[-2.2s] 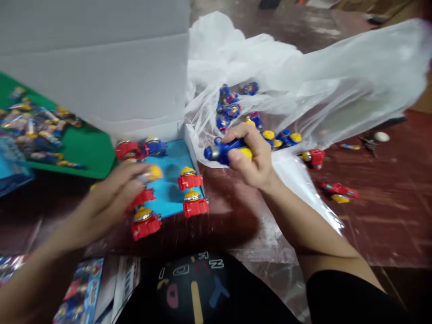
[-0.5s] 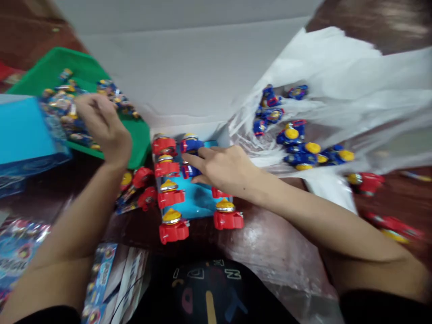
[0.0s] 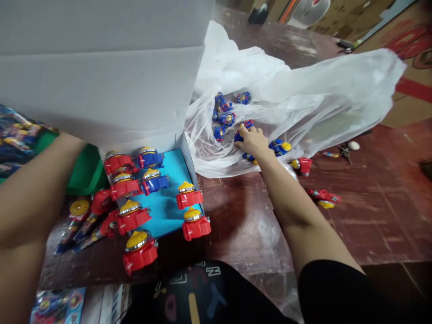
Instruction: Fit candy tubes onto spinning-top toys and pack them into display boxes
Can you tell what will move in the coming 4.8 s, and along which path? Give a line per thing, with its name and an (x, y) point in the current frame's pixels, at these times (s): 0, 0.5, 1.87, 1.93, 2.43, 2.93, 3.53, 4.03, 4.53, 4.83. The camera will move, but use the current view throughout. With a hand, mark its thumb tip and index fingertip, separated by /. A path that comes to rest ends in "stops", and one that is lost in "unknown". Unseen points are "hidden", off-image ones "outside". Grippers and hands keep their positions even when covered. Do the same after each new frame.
blue spinning-top toy: (243, 137) (278, 151) (234, 213) (230, 224) (196, 253) (184, 250) (167, 215) (162, 206) stops
blue spinning-top toy: hidden hidden hidden hidden hidden hidden hidden hidden (258, 148) (268, 161)
candy tube with yellow cap: hidden hidden (57, 191) (70, 221) (161, 258) (145, 249) hidden hidden hidden hidden
right hand: (235, 143)/(239, 129) (288, 136)/(269, 134) (211, 224)/(218, 208) (207, 240)/(216, 224) (181, 277)/(189, 241) (159, 266)/(171, 224) (164, 218)/(157, 212) (167, 216)/(162, 197) (252, 162)/(254, 147) (253, 179)/(259, 160)

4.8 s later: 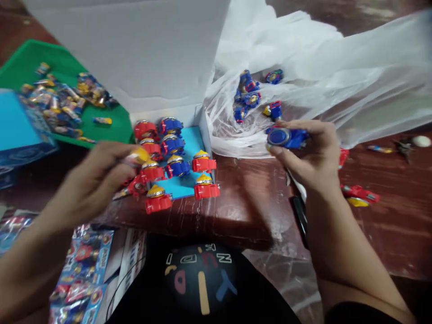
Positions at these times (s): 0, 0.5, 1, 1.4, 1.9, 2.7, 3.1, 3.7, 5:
blue spinning-top toy: (286, 138) (200, 193) (192, 202) (208, 190) (172, 208) (175, 194) (180, 191) stops
blue spinning-top toy: hidden hidden hidden hidden hidden hidden (282, 130) (236, 149) (204, 119)
candy tube with yellow cap: (137, 157) (167, 200) (155, 206) (175, 191) hidden hidden hidden hidden hidden
candy tube with yellow cap: (103, 120) (103, 120) (103, 120) (103, 120) (103, 120) hidden hidden (195, 150) hidden
left hand: (131, 168)/(139, 145) (167, 209)/(172, 192) (158, 213)/(162, 196) (161, 213)/(155, 195) (153, 202)/(159, 198) (117, 139)/(104, 134) unknown
right hand: (265, 151)/(275, 131) (188, 208)/(194, 186) (205, 218)/(190, 181) (206, 212)/(195, 180) (180, 205)/(173, 202) (178, 206)/(174, 183) (279, 129)/(287, 119) (227, 161)/(227, 130) (205, 126)/(205, 105)

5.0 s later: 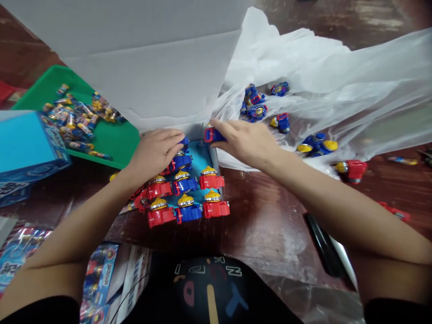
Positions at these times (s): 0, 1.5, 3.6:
blue spinning-top toy: (213, 135) (200, 137) hidden
blue spinning-top toy: (281, 122) (300, 124) hidden
blue display box with lid: (182, 171) (182, 171) (193, 187)
left hand: (181, 145)/(185, 136) (147, 153)/(149, 146) unknown
right hand: (214, 141)/(214, 120) (283, 128)/(296, 104) (251, 153)/(237, 157)

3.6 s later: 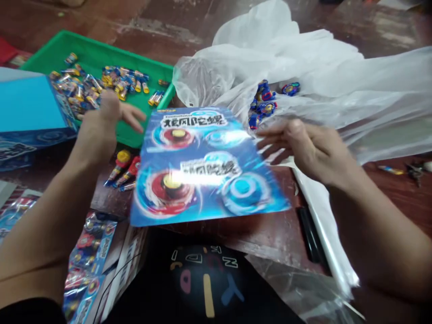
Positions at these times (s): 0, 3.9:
blue display box with lid: (205, 167) (214, 184)
right hand: (269, 134)/(249, 142) (265, 236)/(261, 221)

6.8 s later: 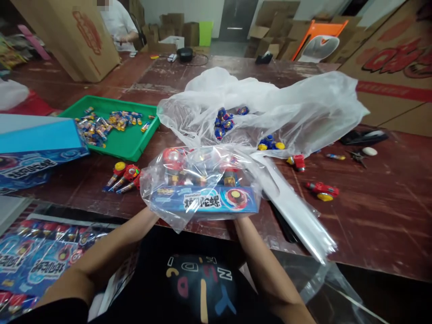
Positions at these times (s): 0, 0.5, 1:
blue display box with lid: hidden (222, 194) (205, 171)
clear plastic bag: hidden (217, 209) (204, 181)

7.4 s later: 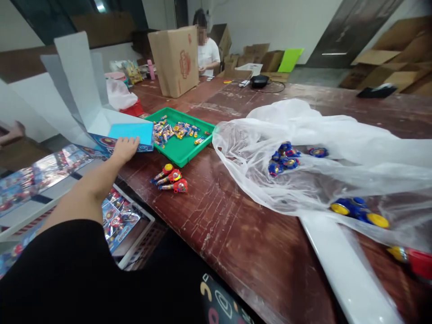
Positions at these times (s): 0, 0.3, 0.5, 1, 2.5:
blue display box with lid: (125, 135) (165, 115) (235, 177) (233, 195) (230, 183)
left hand: (139, 148)/(140, 142) (170, 156)/(172, 158) (215, 208)/(216, 212) (174, 188)/(177, 181) (199, 143)/(196, 137)

